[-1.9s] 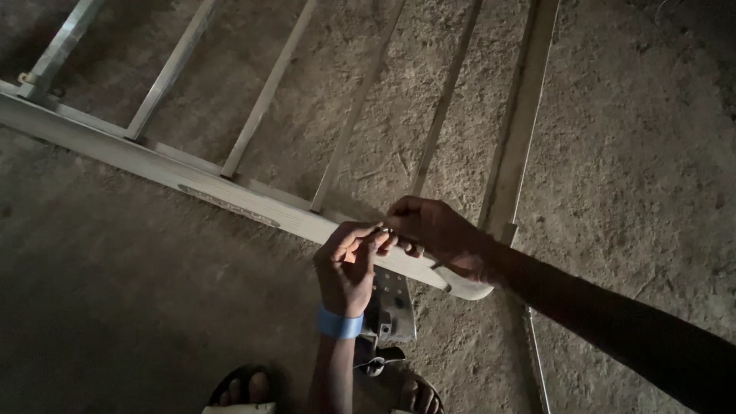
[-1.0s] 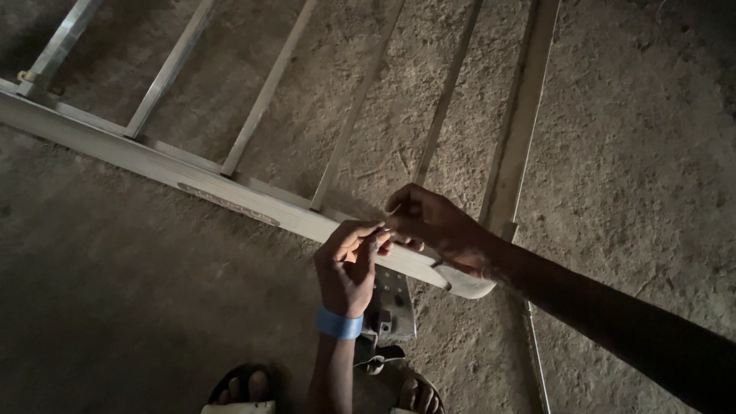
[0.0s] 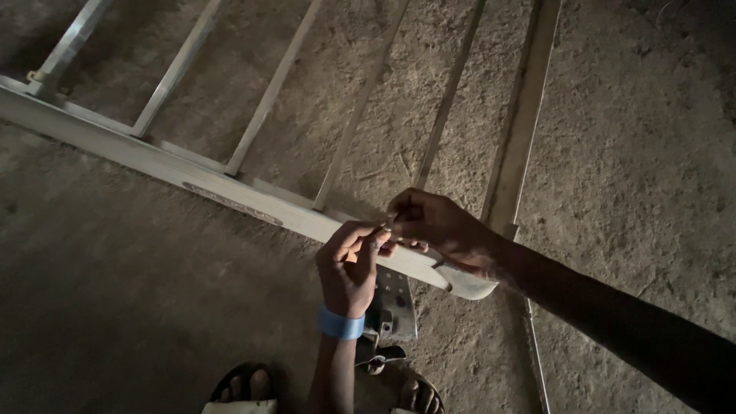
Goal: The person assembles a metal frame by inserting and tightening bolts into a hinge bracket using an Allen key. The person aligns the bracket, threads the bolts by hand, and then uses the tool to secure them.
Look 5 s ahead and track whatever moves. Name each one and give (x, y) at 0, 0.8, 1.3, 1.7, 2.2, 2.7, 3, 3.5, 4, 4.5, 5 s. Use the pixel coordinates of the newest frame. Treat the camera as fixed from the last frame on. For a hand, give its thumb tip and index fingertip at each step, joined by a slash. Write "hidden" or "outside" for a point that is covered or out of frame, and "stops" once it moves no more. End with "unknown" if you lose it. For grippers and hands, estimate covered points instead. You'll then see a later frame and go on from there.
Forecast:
small metal bolt: (384, 227) (384, 225) (383, 224) (381, 225) (381, 225) (375, 221) (347, 217) (350, 218) hidden hidden hidden
left hand: (378, 234)/(381, 225) (381, 233)/(383, 224) (379, 232)/(380, 222) (380, 231)/(379, 222) (382, 229)/(381, 222) (377, 225)/(373, 223) (344, 222)/(341, 216) (352, 221)/(350, 220) (469, 144)/(475, 136) (494, 167)/(482, 160) (359, 200)/(359, 197)
right hand: (396, 229)/(388, 220) (397, 219)/(385, 219) (398, 218)/(386, 220) (403, 232)/(387, 210) (394, 232)/(386, 235) (393, 231)/(389, 229) (424, 281)/(424, 295) (469, 329)/(465, 322) (493, 313)/(492, 298) (481, 231)/(478, 221) (430, 326)/(432, 313)

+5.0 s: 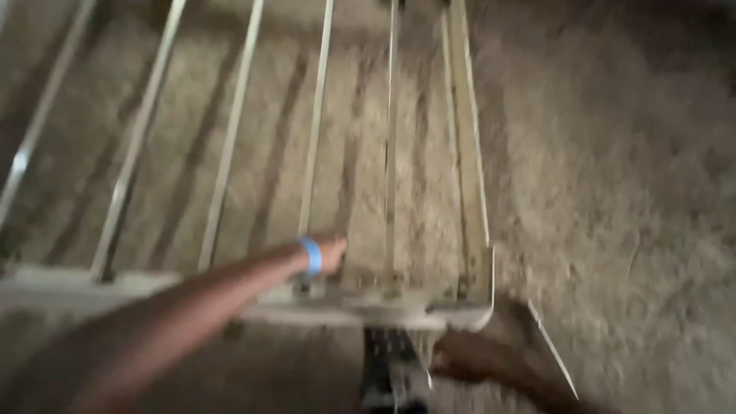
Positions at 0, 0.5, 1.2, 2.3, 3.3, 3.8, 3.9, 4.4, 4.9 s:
black perforated mounting bracket: (391, 366) (391, 366) (377, 360) (377, 367) (375, 368) stops
small metal bolt: hidden hidden hidden hidden hidden (352, 247) (353, 250) (358, 260) (357, 271)
left hand: (335, 258)/(335, 254) (343, 278)/(342, 276) (349, 284)/(344, 286) (351, 281)/(364, 265) (353, 275)/(350, 272) (354, 256)/(353, 257) (355, 255)/(356, 255) (357, 259)/(361, 253) (360, 265)/(358, 271)

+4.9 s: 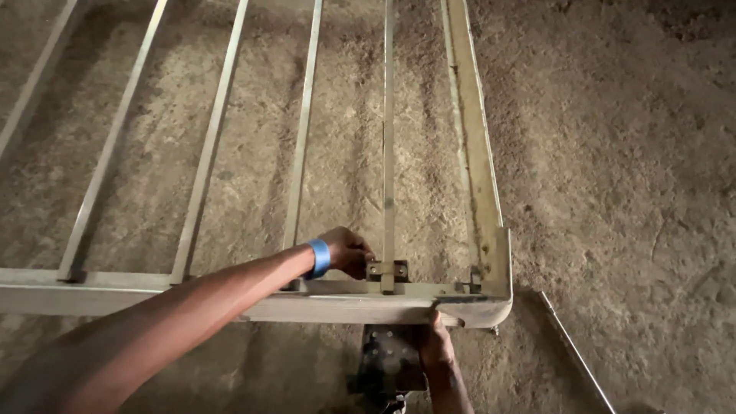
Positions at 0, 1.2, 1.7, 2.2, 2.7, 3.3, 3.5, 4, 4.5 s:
black perforated mounting bracket: (390, 352) (388, 369) (389, 367) (390, 370) (391, 369) (391, 368) stops
left hand: (371, 253)/(371, 259) (373, 270)/(373, 276) (375, 273)/(375, 279) (374, 274)/(372, 280) (374, 271)/(370, 279) (375, 270)/(372, 282) (368, 274)/(371, 281) (376, 290)/(379, 273) (376, 279)/(375, 269)
right hand: (440, 313)/(409, 304) (441, 330)/(408, 317) (443, 328)/(407, 316) (441, 330)/(408, 319) (442, 331)/(408, 322) (443, 329)/(408, 323) (443, 329)/(412, 313) stops

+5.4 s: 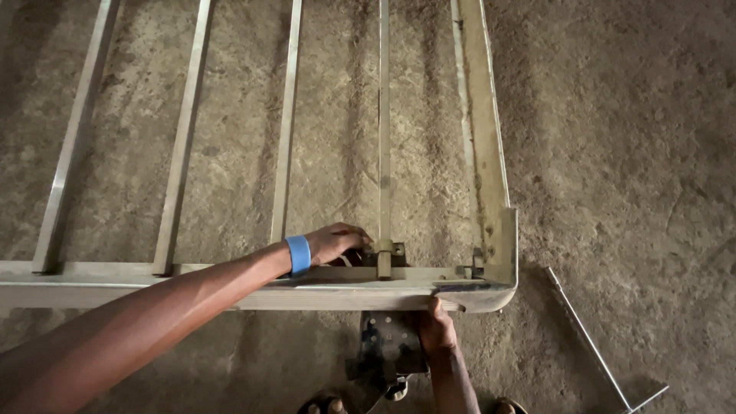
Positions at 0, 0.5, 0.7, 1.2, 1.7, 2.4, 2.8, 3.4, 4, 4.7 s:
brass saddle clamp: (384, 246) (384, 247) (385, 247) (386, 246) (387, 248) (368, 267) (368, 267) (368, 267) (368, 267) (367, 245)
left hand: (362, 243)/(373, 247) (361, 242)/(368, 242) (364, 245)/(369, 242) (366, 251)/(372, 246) (343, 259)/(369, 219) (362, 257)/(374, 246) (366, 251)/(373, 248) (359, 248)/(364, 253) (356, 248)/(363, 248) (360, 249)/(366, 254)
right hand: (439, 303)/(411, 288) (438, 301)/(406, 287) (439, 303)/(409, 287) (440, 303)/(412, 287) (441, 302)/(413, 288) (441, 300)/(410, 291) (442, 299)/(410, 283) (434, 296)/(413, 290) (421, 336)/(416, 326) (371, 242)/(363, 243)

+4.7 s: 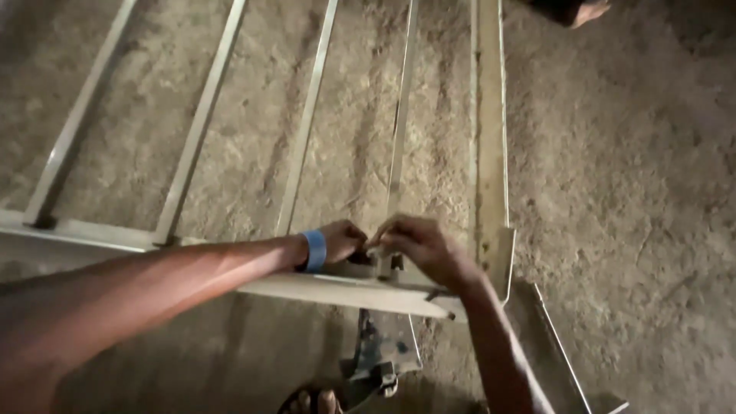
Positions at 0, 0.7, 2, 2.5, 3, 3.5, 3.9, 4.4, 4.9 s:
brass saddle clamp: (374, 250) (372, 253) hidden (382, 256) (382, 258) (379, 258) (384, 255) (386, 253) (391, 252)
right hand: (383, 247)/(374, 247) (374, 252)/(375, 249) (376, 261)/(378, 261) (399, 252)/(398, 243) (403, 256)/(396, 243) (394, 260)/(390, 242) (397, 258)/(393, 251) (397, 256)/(394, 251) (400, 255)/(401, 260)

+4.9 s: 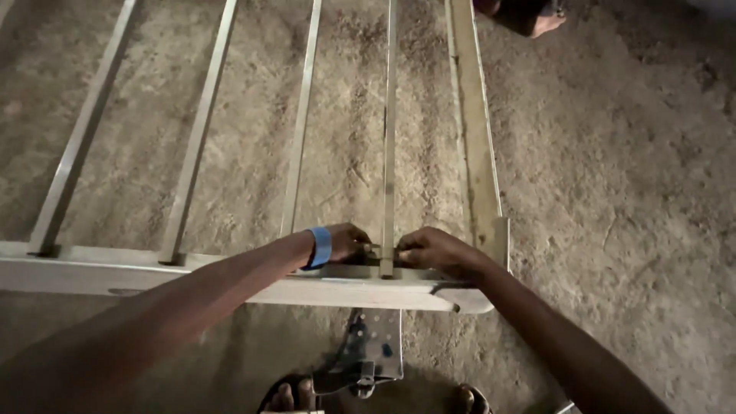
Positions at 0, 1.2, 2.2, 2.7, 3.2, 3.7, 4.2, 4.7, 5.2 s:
small metal nut: hidden hidden (507, 237) (366, 241) hidden hidden hidden hidden hidden
right hand: (401, 258)/(400, 263) (476, 321)/(476, 314) (522, 242)/(517, 232) (374, 241)/(369, 239) (373, 256)/(372, 252) stops

